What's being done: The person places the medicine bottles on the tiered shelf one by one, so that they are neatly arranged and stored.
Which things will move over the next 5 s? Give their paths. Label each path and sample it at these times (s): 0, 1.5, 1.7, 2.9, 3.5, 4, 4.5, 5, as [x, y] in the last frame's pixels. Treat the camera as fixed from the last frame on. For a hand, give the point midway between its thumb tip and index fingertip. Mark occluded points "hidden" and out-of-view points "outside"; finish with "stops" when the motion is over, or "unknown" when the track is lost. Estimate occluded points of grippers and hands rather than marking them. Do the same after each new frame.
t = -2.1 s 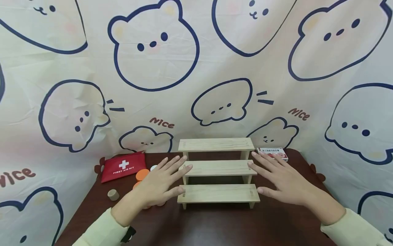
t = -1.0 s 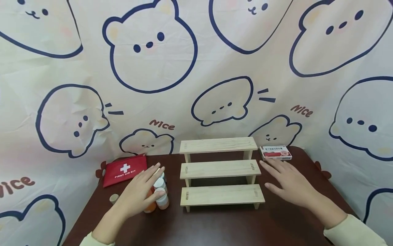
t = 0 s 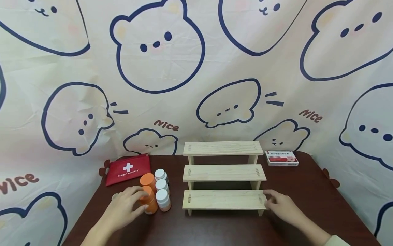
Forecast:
orange medicine bottle: [149, 201] [149, 202] [147, 203] [170, 157] [190, 143] [201, 138] stops
left hand: [144, 202] [147, 195] [145, 194] [168, 148] [190, 134] [201, 130] stops

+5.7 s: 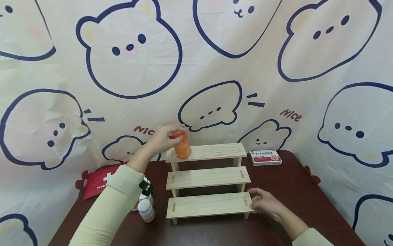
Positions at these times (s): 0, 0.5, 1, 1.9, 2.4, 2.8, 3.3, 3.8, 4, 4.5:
orange medicine bottle: [126, 201] [126, 201] [126, 201] [126, 201] [126, 201] [123, 201] [126, 201] [123, 197] [120, 194] [123, 179]
left hand: [181, 135] [176, 129] [144, 132] [114, 161] [122, 185] [123, 194] [130, 192] [124, 188] [121, 184] [123, 167]

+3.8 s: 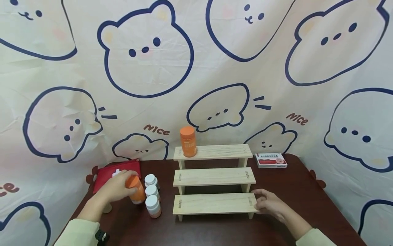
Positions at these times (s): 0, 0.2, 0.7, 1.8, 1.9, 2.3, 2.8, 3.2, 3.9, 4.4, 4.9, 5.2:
orange medicine bottle: [136, 189] [133, 186] [137, 171] [194, 153] [199, 149] [210, 141] stops
left hand: [134, 183] [131, 179] [134, 162] [190, 141] [196, 138] [210, 132] [215, 133] [215, 133] [197, 138] [165, 146] [153, 165] [154, 177]

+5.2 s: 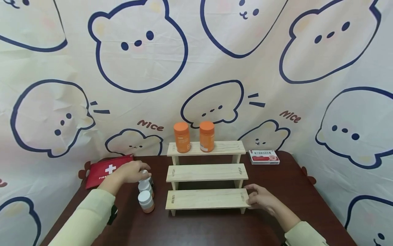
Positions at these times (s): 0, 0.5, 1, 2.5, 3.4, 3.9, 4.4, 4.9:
white-capped bottle with dark label: [146, 178] [144, 176] [141, 164] [236, 145] [229, 139] stops
left hand: [147, 173] [142, 175] [139, 158] [237, 139] [230, 134] [239, 126] [229, 118] [185, 120]

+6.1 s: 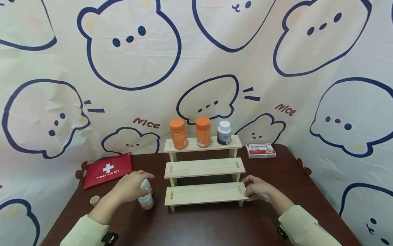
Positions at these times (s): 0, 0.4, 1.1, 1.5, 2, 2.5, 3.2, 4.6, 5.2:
white bottle with orange label: [146, 201] [146, 201] [146, 198] [146, 199] [155, 188] [166, 159] [181, 161] stops
left hand: [148, 186] [147, 192] [146, 194] [144, 198] [151, 185] [165, 155] [180, 156] [147, 183] [143, 187]

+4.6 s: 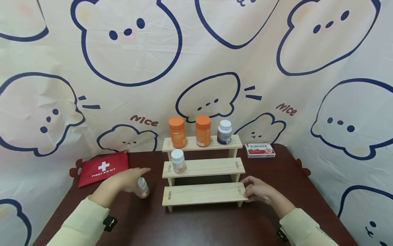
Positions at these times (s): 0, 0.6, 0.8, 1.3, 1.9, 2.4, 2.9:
white bottle with orange label: [143, 187] [142, 188] [142, 188] [132, 174] [151, 160] [194, 155] hidden
left hand: [144, 183] [140, 187] [140, 186] [132, 170] [152, 152] [193, 149] unknown

